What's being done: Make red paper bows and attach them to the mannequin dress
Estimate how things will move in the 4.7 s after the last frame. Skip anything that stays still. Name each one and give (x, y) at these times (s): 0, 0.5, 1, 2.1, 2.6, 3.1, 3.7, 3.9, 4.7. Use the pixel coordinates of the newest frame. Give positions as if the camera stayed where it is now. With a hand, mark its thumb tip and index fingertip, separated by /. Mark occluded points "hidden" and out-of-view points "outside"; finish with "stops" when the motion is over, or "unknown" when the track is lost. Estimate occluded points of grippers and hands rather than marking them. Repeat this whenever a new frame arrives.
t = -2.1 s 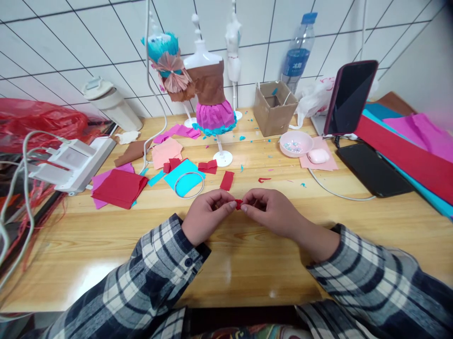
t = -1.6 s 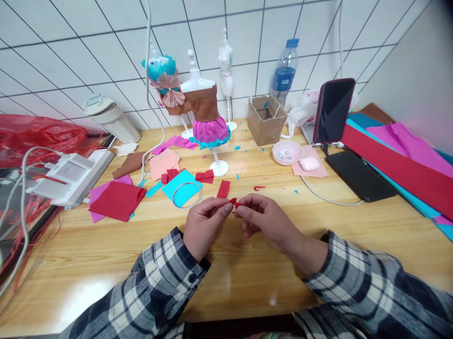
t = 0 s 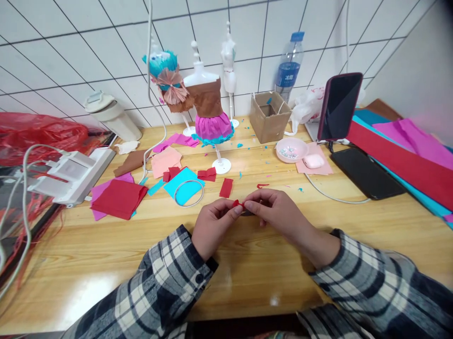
left hand: (245, 208)/(242, 213) (243, 209)/(239, 212) (242, 209)/(241, 216) (240, 207)/(244, 210) (240, 208)/(242, 207) (242, 209)/(244, 198) (235, 208)/(234, 212) stops
right hand: (244, 205)/(243, 207) (244, 209)/(242, 207) (246, 206)/(243, 209) (245, 206)/(244, 204) (249, 202)/(246, 198) (249, 203)/(248, 204) (242, 213)/(240, 202) (244, 210)/(244, 211) (241, 213)/(242, 211)

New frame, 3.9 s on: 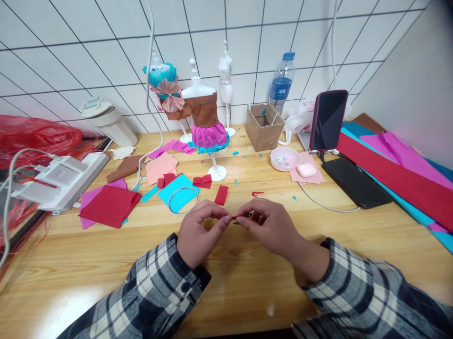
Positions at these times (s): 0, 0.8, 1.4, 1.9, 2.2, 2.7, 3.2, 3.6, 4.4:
small red paper bow: (234, 218) (234, 217) (234, 220) (237, 218) (236, 217) (238, 216) (239, 209) (230, 196) (216, 169)
left hand: (230, 217)/(227, 222) (233, 217)/(230, 221) (233, 217)/(229, 222) (236, 220)/(233, 224) (237, 218)/(235, 220) (239, 221)/(233, 223) (225, 212)/(223, 214) (229, 199)/(231, 201) (211, 173)/(213, 176)
right hand: (239, 219)/(239, 219) (236, 222)/(237, 220) (238, 223)/(236, 222) (237, 220)/(242, 222) (238, 220)/(239, 217) (241, 213)/(243, 216) (240, 213)/(243, 213) (231, 198)/(232, 199) (213, 170)/(215, 173)

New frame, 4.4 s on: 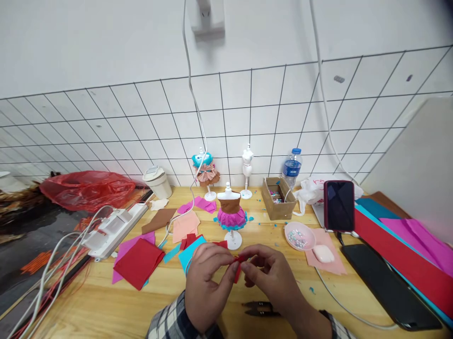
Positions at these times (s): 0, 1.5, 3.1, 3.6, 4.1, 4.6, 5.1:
small red paper bow: (240, 259) (285, 251) (246, 220) (245, 220) (245, 218) (246, 221) (249, 222)
mannequin with brown top and magenta skirt: (231, 210) (231, 224) (240, 231) (241, 232) (240, 230) stops
left hand: (235, 262)/(237, 266) (234, 241)/(238, 243) (237, 246)/(245, 237) (238, 243)/(243, 234) unknown
right hand: (238, 263)/(238, 258) (270, 238)/(271, 237) (249, 219)/(252, 201) (249, 219)/(247, 208) (255, 218)/(251, 205) (264, 232)/(254, 219) (263, 235)/(249, 223)

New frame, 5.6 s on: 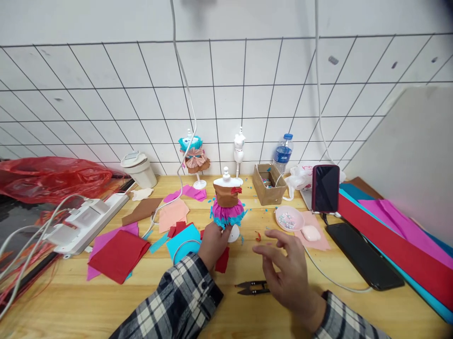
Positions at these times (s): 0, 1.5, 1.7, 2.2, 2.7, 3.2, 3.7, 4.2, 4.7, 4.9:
black thread snips: (255, 287) (263, 271) (262, 271) (269, 286) stops
thin white tape roll: (187, 252) (183, 265) (184, 263) (212, 263) (242, 279) (229, 275) (227, 280) (226, 278) (221, 274) (174, 236)
short strip of white tape: hidden hidden hidden hidden hidden hidden hidden (241, 285) (240, 294) (251, 277)
left hand: (230, 224)/(231, 225) (189, 274)/(185, 273) (176, 280)/(176, 281) (208, 274)/(206, 277) (243, 301)/(246, 298) (236, 295)/(241, 290) (235, 292)/(236, 291) (230, 289)/(232, 292) (211, 272)/(214, 282) (183, 243)/(187, 239)
right hand: (269, 254)/(256, 250) (265, 264)/(265, 264) (266, 263)/(264, 262) (257, 272)/(254, 265) (250, 291)/(246, 287) (244, 286)/(242, 283) (244, 286)/(240, 281) (249, 283)/(249, 286) (255, 296)/(252, 301) (259, 281)/(259, 284)

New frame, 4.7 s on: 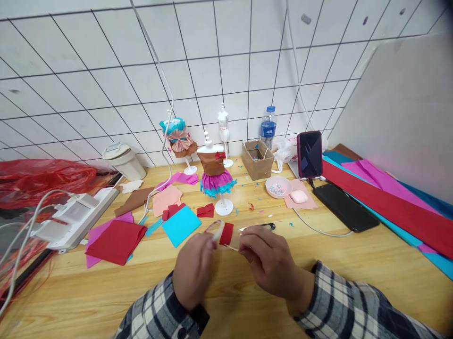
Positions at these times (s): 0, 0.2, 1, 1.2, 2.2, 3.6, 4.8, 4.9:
thin white tape roll: (214, 235) (165, 212) (183, 225) stops
short strip of white tape: (232, 248) (242, 234) (236, 251) (235, 251) (232, 246) (231, 244) (231, 250) (230, 250)
left hand: (205, 236)/(209, 246) (176, 218)/(181, 217) (236, 255)/(235, 258) (234, 255)/(234, 259) (231, 249)/(232, 253) (233, 249)/(236, 251) (228, 254)/(239, 247) (229, 254)/(238, 246)
right hand: (246, 247)/(243, 251) (249, 236)/(249, 238) (241, 249)/(242, 252) (240, 247)/(240, 250) (296, 196)/(303, 186) (236, 247)/(230, 251) stops

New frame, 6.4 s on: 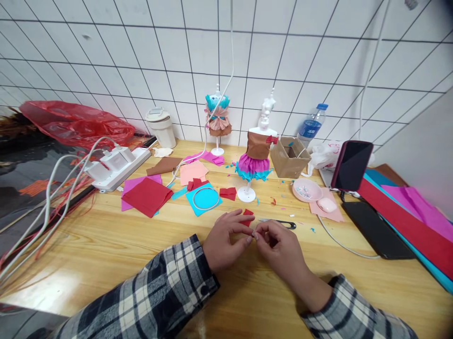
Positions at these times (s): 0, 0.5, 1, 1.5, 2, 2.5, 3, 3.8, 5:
short strip of white tape: (253, 235) (260, 226) (276, 208) (298, 148) hidden hidden hidden hidden hidden
left hand: (252, 238)/(257, 237) (251, 236)/(257, 239) (254, 245)/(257, 249) (250, 245)/(251, 248) (249, 237)/(251, 241) (248, 237)/(250, 244) (251, 237)/(249, 242) (252, 234)/(254, 239) (248, 230)/(249, 241)
right hand: (257, 235)/(257, 240) (262, 225)/(265, 230) (279, 209)/(278, 211) (303, 144)/(300, 145) (273, 226)/(264, 211) (256, 246)/(246, 226) (262, 237)/(250, 218) (255, 243)/(247, 222) (258, 242)/(252, 212)

